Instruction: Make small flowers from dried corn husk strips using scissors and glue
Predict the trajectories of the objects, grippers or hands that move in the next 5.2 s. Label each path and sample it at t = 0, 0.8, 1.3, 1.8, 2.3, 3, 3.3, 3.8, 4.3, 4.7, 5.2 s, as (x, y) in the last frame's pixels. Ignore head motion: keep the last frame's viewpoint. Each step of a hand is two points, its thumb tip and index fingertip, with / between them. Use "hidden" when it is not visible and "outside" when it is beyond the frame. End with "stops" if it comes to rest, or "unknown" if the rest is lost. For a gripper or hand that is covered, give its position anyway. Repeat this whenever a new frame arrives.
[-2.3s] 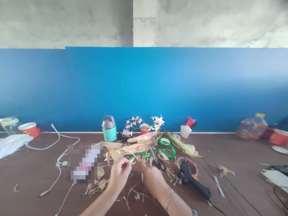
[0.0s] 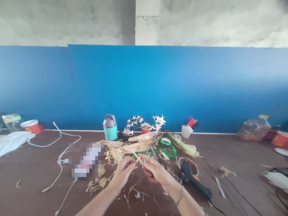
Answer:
thin wooden stick: (140, 161) (134, 160) (137, 159) (133, 161) (141, 158) (138, 166) (133, 164) (131, 161) (137, 167) (142, 155) (146, 158)
small corn husk petal: (136, 160) (131, 159) (133, 161) (133, 164) (131, 156) (133, 163) (131, 163) (130, 161) (132, 161) (134, 161) (134, 167)
left hand: (136, 162)/(136, 167) (133, 163)/(132, 168) (133, 162)/(133, 167) (133, 166)/(132, 175) (130, 159)/(132, 168) (133, 163)/(134, 174) (131, 164)/(132, 175) (131, 165)/(131, 173) (131, 164)/(131, 174) (131, 165)/(131, 176) (130, 170)/(129, 180)
right hand: (143, 161)/(139, 156) (142, 171)/(133, 158) (140, 166)/(134, 158) (139, 169)/(131, 162) (144, 160)/(140, 152) (141, 169)/(134, 160) (137, 170)/(132, 162) (144, 176)/(133, 159) (139, 169)/(135, 159) (149, 165)/(141, 152) (151, 164)/(148, 163)

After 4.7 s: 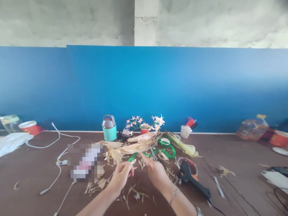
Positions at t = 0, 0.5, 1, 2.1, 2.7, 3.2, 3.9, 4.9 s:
thin wooden stick: (141, 155) (145, 159) (145, 165) (158, 152) (150, 154) (146, 163) (153, 158) (153, 155)
small corn husk petal: (134, 161) (134, 168) (134, 169) (134, 169) (134, 169) hidden hidden hidden
left hand: (130, 166)/(130, 177) (129, 171)/(128, 181) (126, 168)/(130, 167) (122, 157)/(126, 156) (121, 160)/(125, 157) (118, 160)/(125, 156) (122, 166)/(132, 161) (114, 157)/(118, 150)
right hand: (149, 166)/(140, 153) (151, 165)/(147, 164) (151, 170)/(146, 167) (166, 162)/(162, 151) (157, 159)/(151, 156) (152, 166)/(150, 169) (158, 160)/(157, 162) (161, 161)/(156, 157)

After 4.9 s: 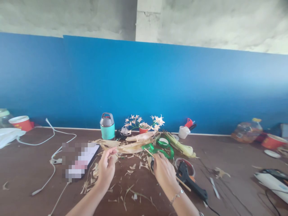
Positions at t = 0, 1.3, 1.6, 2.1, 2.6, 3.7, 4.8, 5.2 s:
thin wooden stick: (152, 155) (142, 165) (142, 162) (143, 162) (158, 155) (155, 155) (146, 146) (146, 147)
left hand: (112, 157)/(116, 149) (115, 156)/(120, 153) (124, 162)/(130, 158) (129, 170)/(136, 158) (125, 164)/(133, 158) (121, 161)/(127, 155) (114, 155)/(119, 150) (116, 154)/(120, 149)
right hand: (159, 161)/(154, 157) (148, 169)/(143, 166) (149, 166)/(146, 167) (150, 168)/(146, 169) (164, 162)/(160, 160) (163, 165)/(157, 158) (153, 149)/(150, 149) (151, 151)/(149, 151)

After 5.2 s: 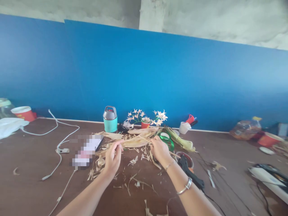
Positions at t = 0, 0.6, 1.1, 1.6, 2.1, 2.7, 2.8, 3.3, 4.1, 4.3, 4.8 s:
thin wooden stick: (148, 141) (143, 143) (143, 151) (145, 143) (145, 141) (155, 150) (157, 151) (158, 153) (160, 155) (160, 153) (145, 152)
large dried corn husk: (135, 142) (135, 141) (135, 141) (137, 135) stops
left hand: (120, 146)/(123, 142) (106, 139)/(112, 138) (105, 135)/(113, 138) (111, 138)/(117, 141) (111, 139)/(117, 142) (103, 137)/(110, 138) (97, 137)/(105, 135) (94, 138)/(102, 134) (125, 160)/(136, 155) (123, 163)/(136, 156) (122, 161)/(134, 157)
right hand: (153, 145)/(150, 145) (148, 147)/(143, 146) (151, 151)/(149, 153) (152, 146)/(148, 147) (152, 143)/(147, 145) (166, 151)/(159, 151) (167, 151)/(160, 152) (169, 154)/(163, 156) (170, 155)/(166, 159) (170, 154)/(165, 158) (155, 157)/(152, 156)

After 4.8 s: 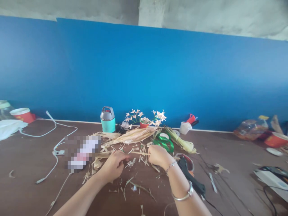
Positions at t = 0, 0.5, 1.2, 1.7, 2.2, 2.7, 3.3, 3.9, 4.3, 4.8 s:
thin wooden stick: (143, 154) (137, 150) (133, 150) (132, 144) (131, 152) (130, 154) (125, 151) (130, 153) (124, 150) (140, 142)
small corn husk petal: hidden hidden (130, 153) (128, 149) (128, 152) (127, 153) (124, 152) (127, 152) (125, 151) (128, 151)
left hand: (119, 163)/(132, 159) (126, 158)/(132, 158) (129, 159)/(130, 160) (126, 151)/(127, 153) (129, 152)/(130, 155) (128, 154)/(130, 159) (125, 155)/(126, 160) (129, 154)/(132, 156) (126, 154)/(128, 159) (127, 153)/(128, 159)
right hand: (153, 159)/(150, 158) (144, 160)/(142, 160) (134, 162)/(136, 162) (135, 146)/(130, 144) (133, 156)/(128, 150) (133, 160)/(128, 153) (139, 165)/(129, 149) (133, 159)/(129, 150) (137, 166)/(126, 150) (150, 158)/(140, 142)

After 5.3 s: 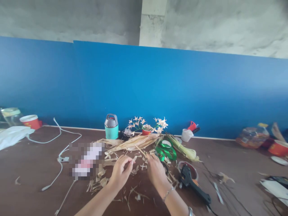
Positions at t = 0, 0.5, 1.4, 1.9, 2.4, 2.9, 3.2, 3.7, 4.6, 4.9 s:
thin wooden stick: (143, 153) (134, 157) (133, 161) (128, 157) (136, 150) (133, 161) (139, 150) (140, 156) (139, 161) (139, 161)
small corn husk petal: (135, 159) (132, 158) (132, 159) (129, 159) (128, 157) (131, 160) (132, 159) (134, 164) hidden hidden
left hand: (133, 160)/(134, 166) (132, 160)/(133, 164) (132, 161)/(134, 165) (131, 161)/(132, 166) (127, 156)/(129, 163) (132, 160)/(135, 165) (131, 159)/(132, 167) (131, 165)/(133, 170) (127, 169)/(132, 170) (126, 167)/(132, 166)
right hand: (151, 162)/(144, 155) (137, 163)/(133, 158) (137, 165)/(132, 157) (138, 170)/(130, 157) (142, 163)/(136, 152) (136, 165)/(132, 159) (143, 159)/(139, 152) (150, 165)/(142, 157) (148, 164)/(141, 160) (147, 164)/(141, 161)

